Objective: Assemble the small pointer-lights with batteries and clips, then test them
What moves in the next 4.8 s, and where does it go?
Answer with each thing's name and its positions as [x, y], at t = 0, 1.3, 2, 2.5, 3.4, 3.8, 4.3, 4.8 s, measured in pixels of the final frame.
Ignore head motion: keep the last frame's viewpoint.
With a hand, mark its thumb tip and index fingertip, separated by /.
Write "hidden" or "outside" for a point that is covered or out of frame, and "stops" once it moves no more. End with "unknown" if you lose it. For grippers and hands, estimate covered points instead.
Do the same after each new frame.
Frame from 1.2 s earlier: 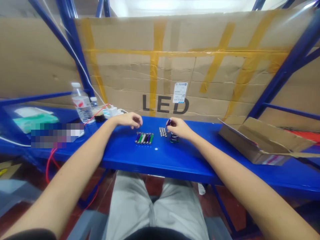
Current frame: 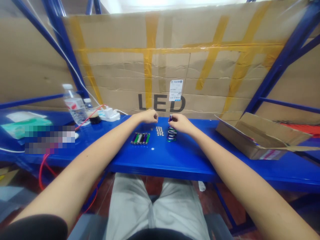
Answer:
purple pointer-light body: [170, 119] [170, 120] [168, 122] [167, 124] [170, 122] stops
silver button battery: hidden hidden [148, 123] [148, 125] [164, 115] [171, 118] hidden hidden
left hand: [155, 122]/[156, 123] [156, 125]/[157, 125] [148, 125]/[147, 123] [146, 127]/[146, 125] [163, 117]/[165, 117] [171, 120]/[173, 121] [171, 121]/[174, 121] [171, 123]/[172, 124]

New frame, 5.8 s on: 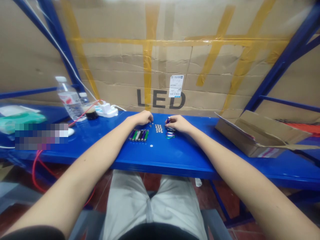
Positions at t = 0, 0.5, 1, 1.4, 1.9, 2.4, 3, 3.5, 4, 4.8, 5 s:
silver button battery: [150, 122] [148, 121] [154, 118] [168, 118] hidden hidden hidden hidden hidden hidden hidden
silver button battery: [153, 123] [153, 123] [153, 123] [152, 123] [152, 123] [152, 123] [151, 121] [150, 121] [167, 116] hidden hidden
left hand: [148, 120]/[153, 122] [146, 121]/[148, 122] [154, 118]/[155, 117] [168, 119]/[168, 118] [168, 120]/[169, 119] [152, 123]/[154, 124] [149, 121]/[152, 121] [148, 122]/[150, 122] [166, 117]/[169, 117] [152, 125]/[153, 124] [148, 127]/[149, 127]

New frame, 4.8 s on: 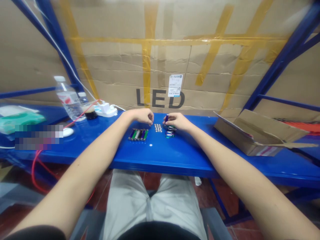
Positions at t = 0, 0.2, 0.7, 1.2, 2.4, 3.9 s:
small silver end cap: [150, 125] [149, 124] [164, 116] [163, 114] hidden hidden
left hand: [151, 124]/[152, 123] [147, 127]/[149, 127] [163, 118]/[165, 117] [162, 115]/[164, 114] [165, 111]/[163, 111] [166, 113]/[165, 115]
right hand: [165, 124]/[164, 121] [165, 126]/[163, 123] [165, 125]/[162, 122] [165, 122]/[162, 120] [167, 116]/[167, 115] [170, 112]/[168, 114]

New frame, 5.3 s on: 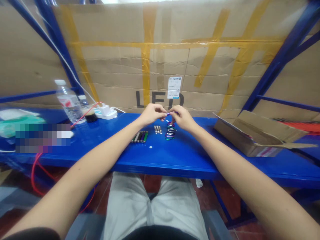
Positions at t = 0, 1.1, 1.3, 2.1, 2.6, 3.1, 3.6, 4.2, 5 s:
purple pointer-light body: [168, 113] [169, 111] [169, 112] [169, 111] [170, 113] [171, 115] [170, 113] [168, 114] [169, 106]
left hand: [167, 116]/[167, 115] [169, 112]/[166, 112] [168, 113]/[167, 113] [168, 110]/[168, 112] [168, 113]/[169, 114] [166, 115]/[168, 111] [167, 112]/[169, 110] [169, 111]/[170, 102] [169, 111]/[170, 106]
right hand: [170, 113]/[170, 115] [170, 113]/[170, 115] [168, 111]/[170, 115] [170, 111]/[170, 116] [169, 110]/[170, 117] [168, 112]/[170, 118] [168, 110]/[169, 116] [166, 110]/[167, 112] [167, 108]/[172, 106]

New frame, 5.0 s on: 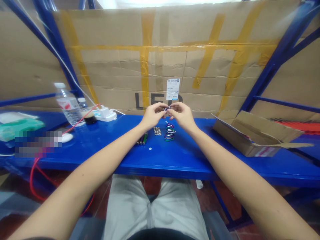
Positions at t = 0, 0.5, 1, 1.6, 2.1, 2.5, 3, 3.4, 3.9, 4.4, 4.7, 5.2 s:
purple pointer-light body: [168, 108] [167, 109] [169, 112] [168, 114] [169, 117] stops
left hand: [168, 112]/[169, 108] [167, 112]/[167, 104] [169, 116]/[169, 113] [166, 111]/[166, 117] [167, 117]/[166, 121] [169, 119]/[168, 121] [170, 119]/[170, 121] [171, 119]/[169, 121] [170, 119]/[168, 120] [171, 120]/[169, 120] [168, 117]/[170, 117] [171, 120]/[169, 120]
right hand: [166, 110]/[171, 107] [172, 108]/[175, 106] [171, 113]/[172, 112] [168, 113]/[172, 113] [171, 118]/[173, 123] [168, 120]/[175, 123] stops

